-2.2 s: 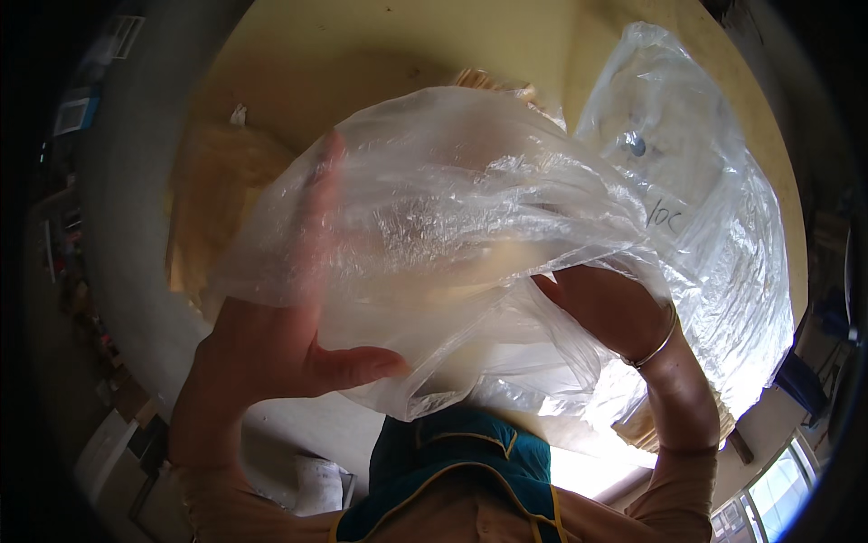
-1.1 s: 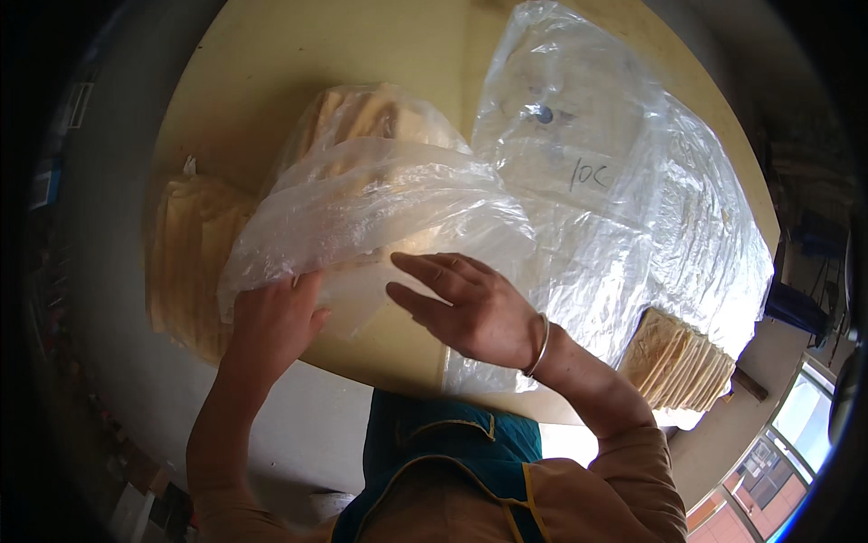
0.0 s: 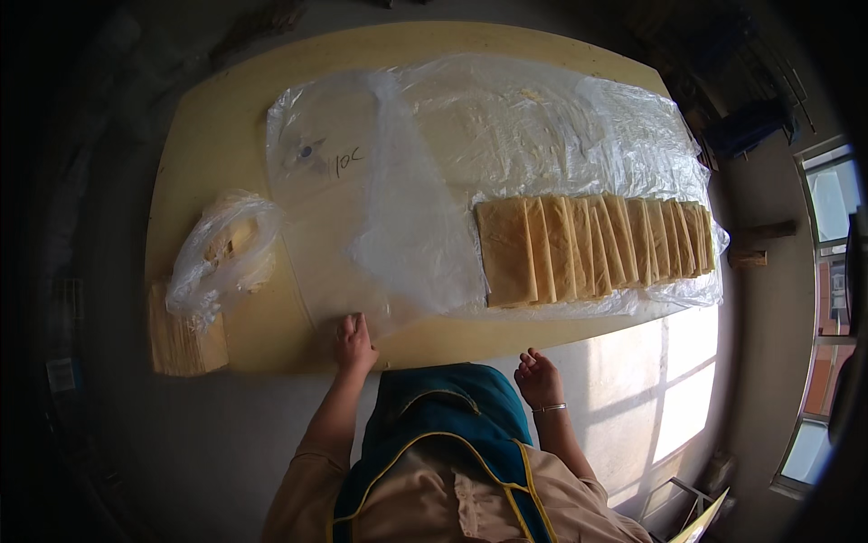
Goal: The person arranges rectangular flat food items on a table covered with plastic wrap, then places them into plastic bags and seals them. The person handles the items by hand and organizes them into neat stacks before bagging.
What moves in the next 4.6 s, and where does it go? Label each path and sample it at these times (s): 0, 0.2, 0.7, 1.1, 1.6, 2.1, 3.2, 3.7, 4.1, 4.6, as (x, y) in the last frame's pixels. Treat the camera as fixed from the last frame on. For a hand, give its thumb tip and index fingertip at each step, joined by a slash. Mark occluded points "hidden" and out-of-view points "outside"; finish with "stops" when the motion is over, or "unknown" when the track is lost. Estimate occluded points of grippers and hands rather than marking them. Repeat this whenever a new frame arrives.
folded tofu sheet: (506, 251) (506, 251) (506, 251) (506, 251) (502, 244) (485, 236) (456, 262) stops
folded tofu sheet: hidden hidden hidden hidden hidden hidden (542, 255) (537, 255) (544, 258) (543, 228)
left hand: (367, 340)/(360, 317) (334, 312)/(331, 315) (304, 323)/(304, 322) (345, 343)/(345, 330) (519, 278)/(480, 259) (496, 276)/(460, 254) (446, 264)/(424, 265) (486, 278)/(483, 258) (526, 265)/(508, 252) (568, 257)/(556, 246)
right hand: (535, 351)/(532, 350) (520, 353)/(517, 352) (504, 345)/(501, 344) (528, 327)/(526, 324) (546, 292)/(543, 279) (518, 276)/(518, 278) (477, 275)/(479, 266) (554, 273)/(563, 261) (561, 274)/(567, 266) (576, 269)/(586, 260)

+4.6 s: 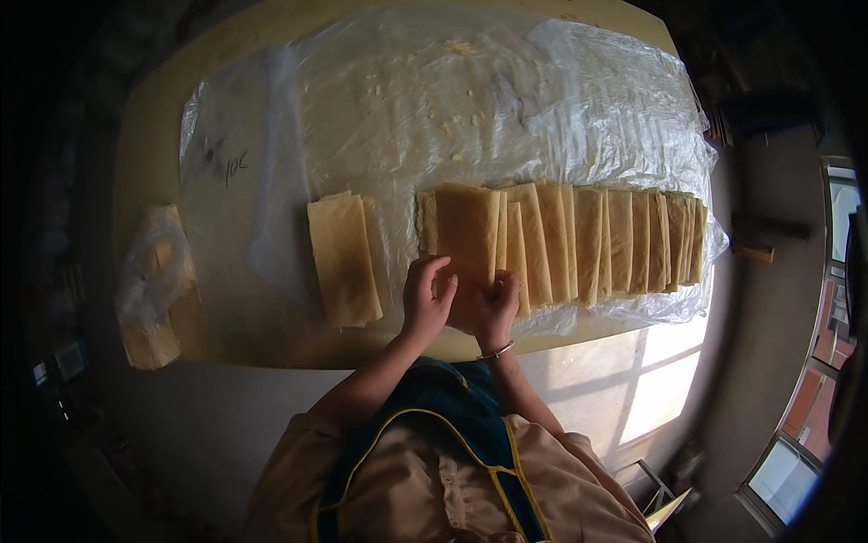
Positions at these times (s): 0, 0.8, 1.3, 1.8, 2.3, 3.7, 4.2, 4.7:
folded tofu sheet: (468, 251) (445, 251) (363, 260) (340, 259) (335, 261) (335, 261) hidden hidden
folded tofu sheet: hidden (486, 247) (486, 247) (486, 247) (477, 251) (393, 260) (332, 260) (332, 260)
left hand: (459, 276)/(447, 260) (439, 256)/(408, 238) (364, 264)/(352, 255) (344, 261)/(321, 249) (334, 260)/(305, 243) (380, 278)/(365, 255) (330, 281)/(293, 261) (506, 263)/(484, 247)
right hand: (478, 286)/(492, 277) (465, 255)/(476, 248) (391, 266)/(394, 250) (367, 264)/(375, 247) (494, 272)/(511, 255) (416, 271)/(410, 258) (433, 258)/(458, 228) (509, 268)/(517, 258)

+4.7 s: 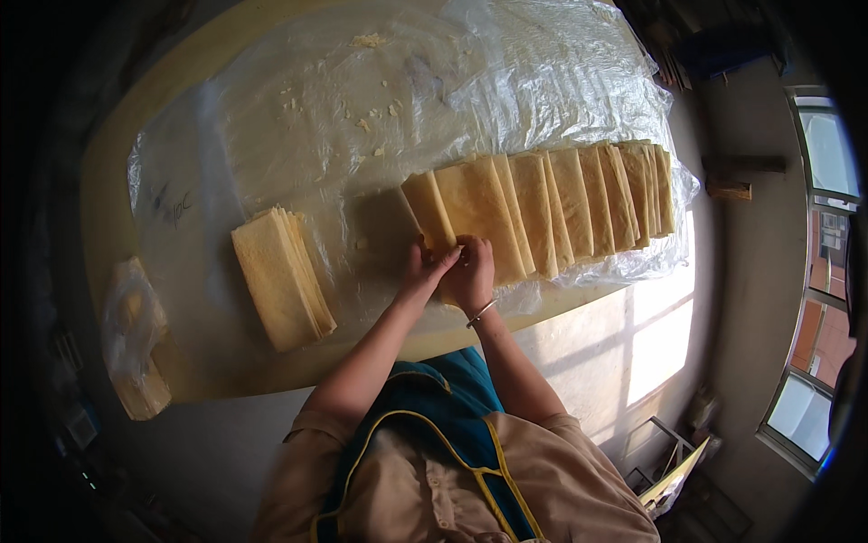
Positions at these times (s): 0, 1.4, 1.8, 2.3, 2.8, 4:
folded tofu sheet: (433, 224) (271, 282) stops
folded tofu sheet: (532, 214) (532, 214) (497, 214) (412, 236) (400, 241) hidden
folded tofu sheet: hidden (527, 209) (527, 209) (527, 209) (496, 221) (377, 241)
left hand: (447, 251)/(426, 238) (273, 288)/(249, 280) (270, 289)/(235, 270) (436, 246)/(421, 242) (399, 251)/(394, 242) (412, 273)/(394, 250)
right hand: (454, 255)/(460, 243) (298, 291)/(308, 267) (489, 230)/(517, 211) (481, 259)/(497, 237) (506, 234)/(516, 224) (567, 220)/(579, 208)

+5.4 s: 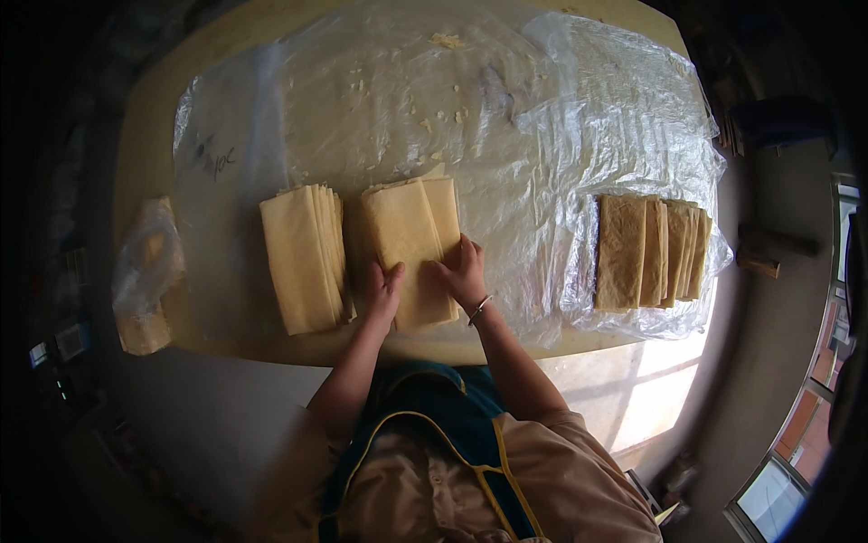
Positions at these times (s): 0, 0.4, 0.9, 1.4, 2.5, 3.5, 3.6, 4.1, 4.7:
folded tofu sheet: (620, 252) (620, 252) (617, 242) (627, 246) (497, 240) (384, 246) stops
folded tofu sheet: hidden hidden hidden (641, 248) (641, 248) (641, 248) (641, 248) (619, 245) (606, 253)
left hand: (401, 261)/(389, 253) (389, 262)/(365, 242) (403, 280)/(375, 241) (542, 306)/(542, 276) (419, 264)/(400, 240) (380, 278)/(348, 244) (380, 280)/(351, 246) (628, 279)/(596, 256) (628, 252)/(624, 252)
right hand: (431, 262)/(459, 232) (403, 273)/(436, 236) (593, 269)/(626, 265) (640, 279)/(652, 271) (529, 264)/(527, 240) (536, 262)/(567, 244) (597, 262)/(624, 255) (644, 271)/(655, 269) (655, 273)/(661, 264)

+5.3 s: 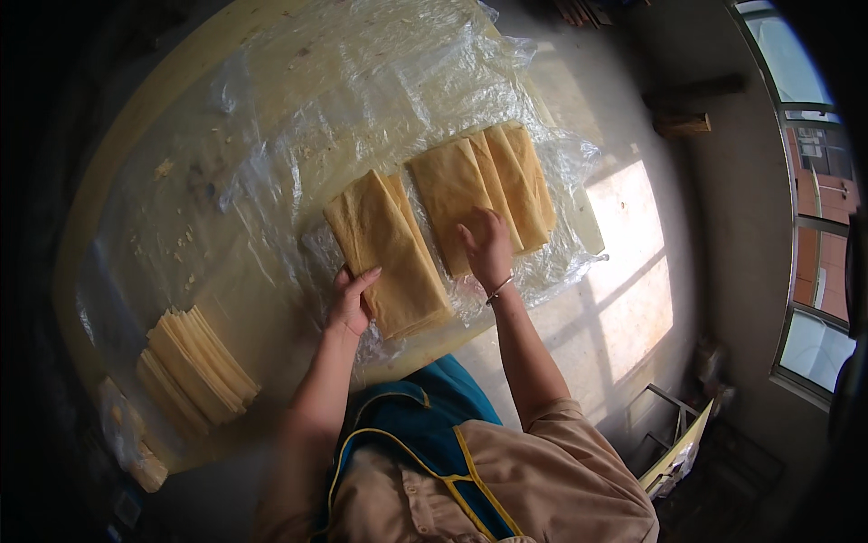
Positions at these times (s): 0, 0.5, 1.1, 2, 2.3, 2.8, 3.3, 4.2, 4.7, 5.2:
folded tofu sheet: (454, 204) (466, 197) (406, 236) hidden hidden hidden hidden hidden hidden hidden
folded tofu sheet: (494, 183) (494, 183) (464, 207) (215, 390) (179, 385) (187, 373) stops
folded tofu sheet: hidden hidden (510, 181) (510, 181) (510, 181) (510, 181) (510, 181) (442, 216) (418, 235) hidden
folded tofu sheet: hidden hidden hidden hidden hidden hidden hidden (505, 183) (480, 205) (419, 224)
folded tofu sheet: hidden hidden hidden hidden hidden hidden hidden hidden (530, 171) (515, 181)
left hand: (376, 272)/(371, 250) (389, 273)/(386, 258) (404, 249)/(409, 242) (234, 371)/(217, 346) (179, 377)/(178, 365) (176, 376)/(162, 367) (158, 410)/(137, 404) (460, 228)/(445, 220) (417, 222)/(414, 223) (424, 242)/(409, 225)
right hand: (465, 228)/(478, 207) (492, 230)/(502, 222) (489, 208)/(498, 197) (253, 357)/(251, 311) (191, 367)/(191, 339) (195, 370)/(208, 329) (270, 343)/(280, 301) (511, 212)/(535, 192) (506, 213)/(503, 203) (518, 198)/(547, 174)

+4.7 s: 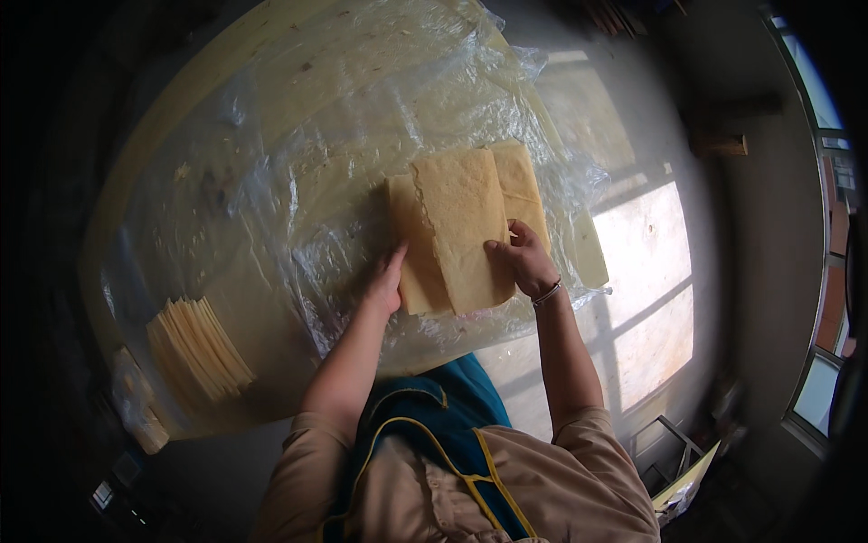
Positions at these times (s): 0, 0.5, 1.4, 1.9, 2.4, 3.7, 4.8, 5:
folded tofu sheet: (464, 231) (400, 247) (293, 299) (192, 364) (166, 388) hidden hidden hidden
folded tofu sheet: (521, 197) (511, 205) (317, 299) (191, 384) (173, 420) (193, 360) (163, 387) (163, 387)
crinkled clear plastic sheet: (407, 136) (407, 136) (407, 136) (407, 136) (407, 136) (407, 136) (407, 136) (411, 175)
left hand: (405, 241)/(408, 240) (400, 266)/(393, 245) (308, 321)/(310, 291) (195, 386)/(203, 364) (170, 409)/(176, 388) (173, 377)/(183, 365) (287, 359)/(282, 345) (342, 324)/(327, 313)
right hand: (490, 242)/(490, 229) (518, 221)/(552, 197) (346, 303)/(356, 275) (208, 384)/(210, 365) (156, 415)/(154, 404) (187, 351)/(190, 319) (555, 296)/(550, 299) (527, 286)/(534, 281)

